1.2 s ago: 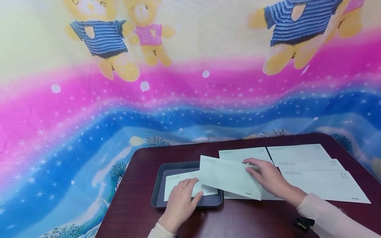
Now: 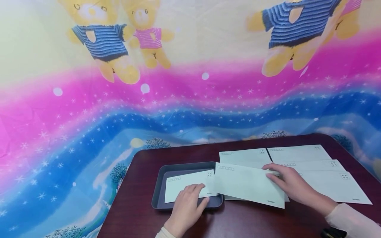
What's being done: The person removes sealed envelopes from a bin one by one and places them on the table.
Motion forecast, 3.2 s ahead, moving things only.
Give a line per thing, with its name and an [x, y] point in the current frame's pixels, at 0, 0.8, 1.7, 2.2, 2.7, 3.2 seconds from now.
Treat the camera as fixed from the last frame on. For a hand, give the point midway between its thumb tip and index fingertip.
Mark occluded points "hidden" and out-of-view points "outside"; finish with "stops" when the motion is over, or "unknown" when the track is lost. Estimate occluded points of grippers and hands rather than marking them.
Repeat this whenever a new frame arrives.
pale green envelope: [249, 185] [262, 193] [274, 199] [282, 201] [288, 200] [294, 200]
left hand: [208, 193] [211, 195] [220, 198] [225, 201] [229, 202] [232, 204]
right hand: [266, 172] [279, 179] [289, 186] [296, 186] [302, 185] [308, 185]

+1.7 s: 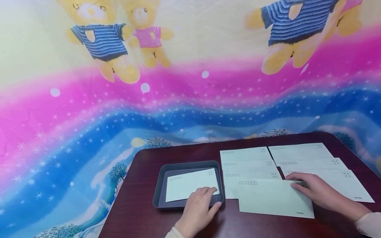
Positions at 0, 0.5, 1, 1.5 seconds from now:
pale green envelope: [274, 198] [283, 199] [289, 199] [295, 198]
left hand: [220, 197] [226, 199] [229, 201] [232, 203]
right hand: [290, 184] [297, 184] [303, 183] [309, 183]

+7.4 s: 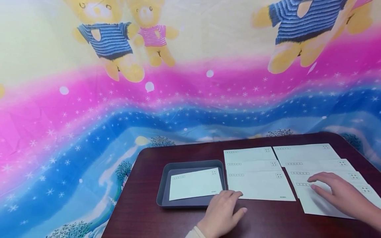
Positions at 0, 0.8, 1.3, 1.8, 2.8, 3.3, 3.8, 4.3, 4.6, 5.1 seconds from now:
left hand: [246, 202] [237, 199] [232, 200] [227, 200] [214, 197] [208, 196] [202, 195] [197, 193] [194, 192] [191, 190]
right hand: [311, 186] [294, 192] [286, 194] [276, 195] [259, 195] [249, 195] [242, 194] [234, 193] [229, 192] [223, 189]

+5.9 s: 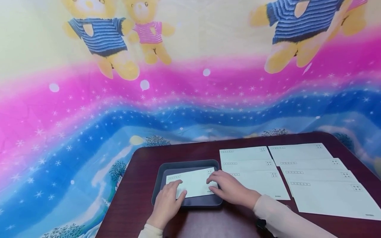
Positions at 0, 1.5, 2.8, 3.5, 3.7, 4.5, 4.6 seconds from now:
left hand: [185, 187] [184, 184] [184, 182] stops
right hand: [210, 187] [202, 183] [203, 172] [202, 168] [201, 167] stops

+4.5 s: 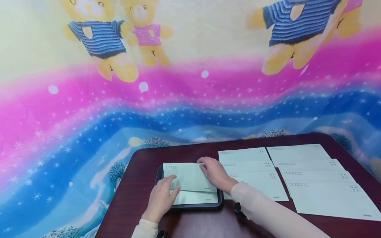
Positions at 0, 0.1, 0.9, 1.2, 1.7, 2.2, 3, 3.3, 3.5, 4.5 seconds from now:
pale green envelope: [189, 177] [189, 177] [190, 175] [192, 175] [195, 175] [202, 176] [210, 175] [212, 176] [214, 176] [230, 180]
left hand: [180, 182] [180, 182] [180, 182] [180, 182] [179, 184] [181, 185] [184, 186] [186, 187] [186, 187] [193, 190]
right hand: [200, 166] [200, 166] [201, 163] [204, 163] [209, 163] [215, 165] [225, 163] [227, 163] [229, 164] [245, 165]

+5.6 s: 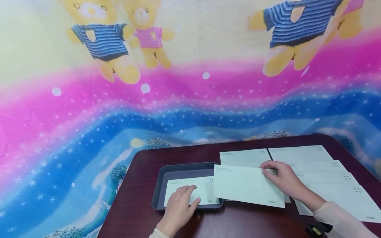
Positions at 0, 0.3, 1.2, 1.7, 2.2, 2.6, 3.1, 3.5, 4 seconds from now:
pale green envelope: [248, 186] [252, 188] [263, 195] [261, 197] stops
left hand: [200, 193] [203, 195] [208, 196] [211, 196] [214, 197] [216, 197] [217, 196] [217, 197] [221, 196]
right hand: [263, 170] [266, 172] [276, 180] [273, 184] [271, 185] [269, 185] [268, 186] [268, 186] [265, 184]

